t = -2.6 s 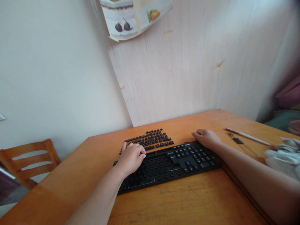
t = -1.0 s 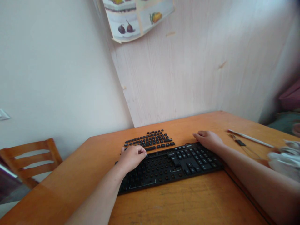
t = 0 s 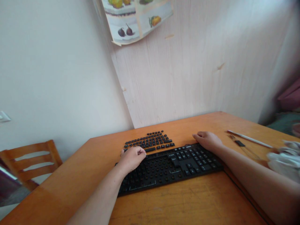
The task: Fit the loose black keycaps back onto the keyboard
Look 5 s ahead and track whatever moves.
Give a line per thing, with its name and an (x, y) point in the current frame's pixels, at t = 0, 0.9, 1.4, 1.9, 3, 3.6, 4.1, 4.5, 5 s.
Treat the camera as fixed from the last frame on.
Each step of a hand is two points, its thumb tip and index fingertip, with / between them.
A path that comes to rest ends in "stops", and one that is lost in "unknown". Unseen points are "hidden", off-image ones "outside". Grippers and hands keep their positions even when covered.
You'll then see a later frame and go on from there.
small black keycap: (148, 134) (148, 134) (148, 134) (148, 133) (147, 144) (149, 153) hidden hidden hidden
left hand: (145, 154)/(146, 156) (142, 133)/(141, 134) (146, 134)/(146, 134) (147, 134)/(147, 134) (147, 144)/(147, 146) (149, 154)/(149, 155) (149, 156)/(150, 157) stops

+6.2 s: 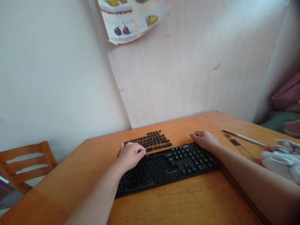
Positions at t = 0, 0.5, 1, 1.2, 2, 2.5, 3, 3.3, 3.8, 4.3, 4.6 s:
small black keycap: (148, 134) (148, 134) (148, 134) (148, 134) (148, 134) (148, 134) (148, 132) (146, 131) (149, 142) (151, 152) hidden
left hand: (144, 151)/(146, 154) (147, 154)/(147, 156) (146, 155)/(146, 156) (146, 151)/(145, 153) (141, 134)/(141, 135) (147, 133)/(147, 133) (148, 134)/(148, 134) (146, 131)/(146, 133) (150, 143)/(149, 144) (150, 152)/(151, 154) (151, 154)/(151, 155)

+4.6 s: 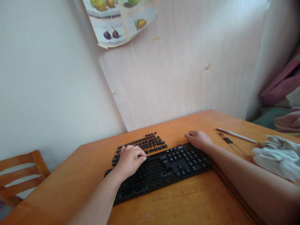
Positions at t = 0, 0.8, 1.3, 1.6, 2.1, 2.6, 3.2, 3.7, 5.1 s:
left hand: (145, 157)/(146, 159) (146, 158)/(146, 161) (146, 159)/(147, 162) (146, 160)/(147, 163) (145, 158)/(146, 161) (146, 159)/(146, 161) (145, 156)/(146, 158) (145, 157)/(145, 156) outside/(181, 212)

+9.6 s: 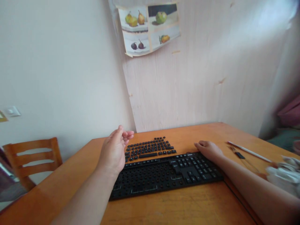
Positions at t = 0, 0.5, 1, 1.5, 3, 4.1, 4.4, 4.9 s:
left hand: (123, 128)/(126, 136) (107, 162)/(112, 163) (108, 164)/(114, 164) (105, 162)/(111, 163) (100, 159)/(112, 159) (104, 159)/(113, 160) stops
right hand: (195, 144)/(201, 152) (196, 144)/(201, 153) (198, 147)/(205, 155) (195, 147)/(202, 154) (196, 145)/(199, 151) (157, 138)/(157, 138) stops

